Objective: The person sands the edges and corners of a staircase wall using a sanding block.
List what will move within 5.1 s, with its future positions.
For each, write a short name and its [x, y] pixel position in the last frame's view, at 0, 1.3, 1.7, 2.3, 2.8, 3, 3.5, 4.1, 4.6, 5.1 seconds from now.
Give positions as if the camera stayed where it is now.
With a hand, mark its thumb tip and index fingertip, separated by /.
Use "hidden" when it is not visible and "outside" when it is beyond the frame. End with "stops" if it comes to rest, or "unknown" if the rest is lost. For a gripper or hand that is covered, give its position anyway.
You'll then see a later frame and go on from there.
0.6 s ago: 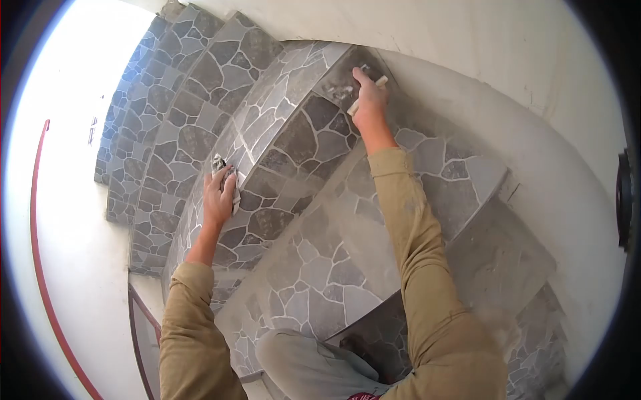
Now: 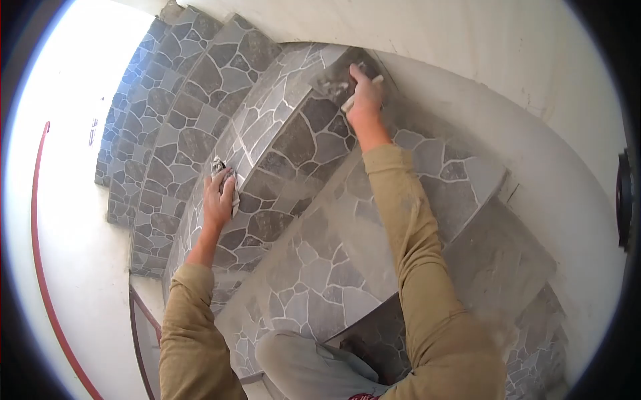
flat metal scraper with pale handle: [345, 83] [332, 109] [333, 104] [336, 98] [334, 103] [338, 97] [318, 127] [83, 166] [59, 198] [45, 191]
crumpled white-grey rag: [224, 176] [224, 179] [224, 179] [224, 177] [222, 178] [223, 177] [225, 176] [330, 62] [296, 106] [353, 69]
left hand: [232, 180]/[228, 170] [230, 179]/[228, 171] [232, 182]/[229, 172] [231, 180]/[228, 171] [229, 179]/[226, 169] [230, 181]/[228, 172] [229, 185]/[219, 167] [337, 79]/[335, 54] [305, 114]/[279, 92] [354, 88]/[357, 62]
right hand: [353, 68]/[354, 70] [339, 92]/[346, 96] [338, 88]/[346, 90] [345, 78]/[349, 84] [345, 78]/[351, 82] [346, 76]/[350, 79] [329, 105]/[332, 113] [95, 183]/[114, 177] [83, 209]/[99, 204] [61, 214]/[82, 204]

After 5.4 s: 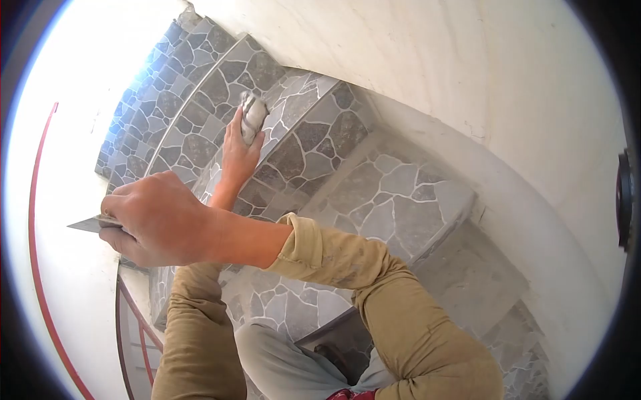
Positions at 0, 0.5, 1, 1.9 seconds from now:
flat metal scraper with pale handle: [94, 224] [107, 181] [128, 165] [212, 82]
crumpled white-grey rag: [252, 115] [341, 104] [313, 115] [154, 262]
left hand: [264, 134]/[243, 109] [342, 88]/[331, 73] [310, 122]/[297, 104] [157, 263]/[154, 260]
right hand: [110, 232]/[121, 223] [127, 193]/[140, 192] [141, 181]/[153, 172] [192, 63]/[202, 46]

